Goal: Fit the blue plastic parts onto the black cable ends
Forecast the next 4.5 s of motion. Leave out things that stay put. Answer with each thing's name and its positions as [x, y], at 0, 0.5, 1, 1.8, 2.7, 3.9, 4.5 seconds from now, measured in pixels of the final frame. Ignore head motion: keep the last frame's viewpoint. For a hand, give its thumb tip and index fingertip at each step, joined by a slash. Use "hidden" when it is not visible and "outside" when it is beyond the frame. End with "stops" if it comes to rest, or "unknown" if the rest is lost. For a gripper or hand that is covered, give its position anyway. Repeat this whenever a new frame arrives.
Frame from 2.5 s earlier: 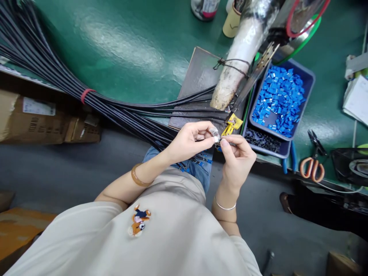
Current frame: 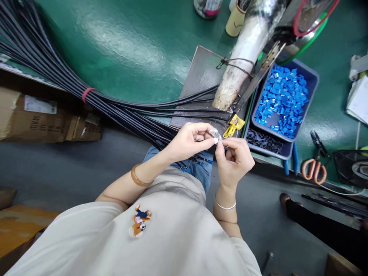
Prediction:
black cable: [201, 136] [201, 136] [203, 136] [210, 162] [202, 132] [207, 129] [209, 125]
left hand: [219, 143]/[216, 142] [219, 141]/[213, 141] [221, 145]/[215, 143] [219, 173]/[222, 179] [222, 140]/[217, 140] [224, 133]/[218, 138] [225, 128]/[220, 133]
right hand: [219, 143]/[219, 145] [222, 143]/[223, 142] [221, 142]/[221, 144] [254, 160]/[259, 157] [277, 118]/[279, 119] [227, 142]/[229, 144] [228, 139]/[228, 142]

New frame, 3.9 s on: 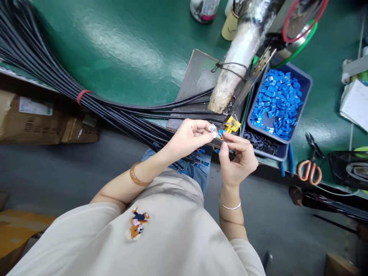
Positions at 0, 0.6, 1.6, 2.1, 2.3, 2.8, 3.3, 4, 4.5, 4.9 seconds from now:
blue plastic connector: [221, 133] [224, 129] [223, 128] [221, 130] [224, 134] [221, 140] [221, 140] [222, 133] stops
left hand: [219, 135]/[213, 140] [220, 130]/[215, 135] [220, 129]/[215, 135] [219, 131]/[216, 135] [219, 136]/[214, 140] [217, 142]/[212, 143] [216, 140]/[212, 143] [218, 134]/[217, 135] [219, 128]/[216, 133] [218, 131]/[216, 133]
right hand: [222, 144]/[224, 146] [223, 141]/[224, 144] [222, 139]/[223, 141] [221, 142]/[223, 144] [226, 139]/[229, 138] [227, 141]/[227, 141] [228, 139]/[229, 141] [222, 139]/[224, 141] stops

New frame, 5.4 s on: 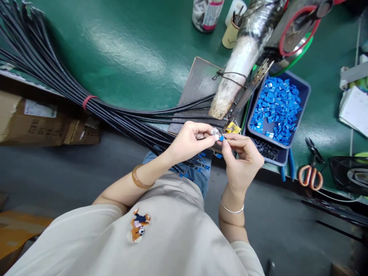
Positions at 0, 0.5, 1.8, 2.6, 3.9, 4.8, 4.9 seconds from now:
black cable: [204, 135] [205, 133] [205, 132] [202, 137] [199, 147] stops
blue plastic connector: [221, 138] [223, 137] [224, 136] [223, 139] [221, 146] stops
left hand: [220, 140]/[219, 143] [219, 137]/[218, 141] [219, 136]/[219, 140] [219, 140]/[215, 144] [214, 150]/[213, 152] [216, 156]/[210, 156] [217, 154]/[212, 155]
right hand: [224, 142]/[224, 144] [224, 143]/[224, 145] [224, 140]/[224, 143] [223, 144]/[224, 146] [219, 149]/[218, 149] [221, 146]/[220, 154] [222, 145]/[220, 153]

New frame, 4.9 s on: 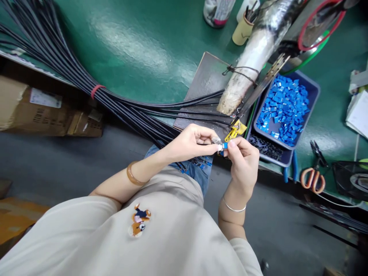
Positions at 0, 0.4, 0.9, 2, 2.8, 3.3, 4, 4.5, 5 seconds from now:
black cable: [205, 142] [204, 135] [211, 125] [212, 126] [212, 126] [211, 131] [211, 131] [210, 146] [201, 160]
blue plastic connector: [225, 146] [224, 139] [231, 130] [231, 130] [232, 130] [231, 133] [231, 132] [228, 151] [222, 153]
solder wire: hidden [249, 128] hidden hidden hidden hidden hidden [245, 138] [282, 124]
left hand: [222, 150]/[217, 151] [221, 139]/[214, 144] [227, 130]/[223, 135] [228, 131]/[220, 137] [230, 132]/[223, 137] [231, 135]/[220, 141] [229, 132]/[226, 139] [221, 152]/[221, 156] [210, 163]/[213, 162]
right hand: [228, 141]/[225, 150] [251, 145]/[260, 138] [230, 140]/[234, 144] [230, 140]/[232, 140] [232, 139]/[231, 139] [231, 140]/[233, 140] [230, 140]/[230, 138] [248, 149]/[252, 149] [313, 154]/[309, 143]

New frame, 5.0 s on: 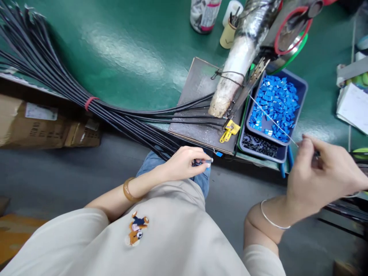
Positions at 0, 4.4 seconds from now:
blue plastic connector: [219, 154] [228, 155]
solder wire: [274, 122] [315, 120]
left hand: [207, 164]/[211, 164] [171, 107]/[168, 97]
right hand: [305, 149]/[301, 139] [286, 145]/[277, 147]

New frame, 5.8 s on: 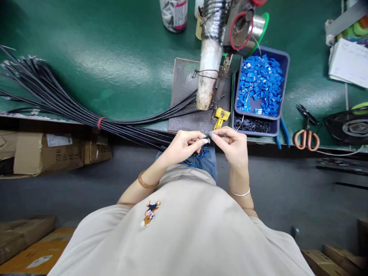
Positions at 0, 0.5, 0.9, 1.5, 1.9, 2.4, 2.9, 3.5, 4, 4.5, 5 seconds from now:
black cable: [198, 139] [201, 140] [199, 135] [192, 133] [195, 133] [196, 133] [196, 134] [197, 136] [195, 136] [197, 137] [195, 133]
left hand: [209, 141]/[202, 150] [209, 145]/[211, 143] [211, 136]/[206, 140] [206, 131]/[201, 135] [210, 132]/[205, 135] [211, 133]/[206, 136] [211, 134]/[205, 140] [211, 137]/[207, 141] stops
right hand: [212, 135]/[211, 135] [213, 137]/[213, 139] [218, 133]/[218, 133] [215, 134]/[213, 138] [213, 136]/[211, 131] [214, 135]/[212, 132] [214, 134]/[214, 136] [213, 135]/[214, 138] [209, 137]/[209, 141] [212, 138]/[212, 136] [222, 134]/[222, 137]

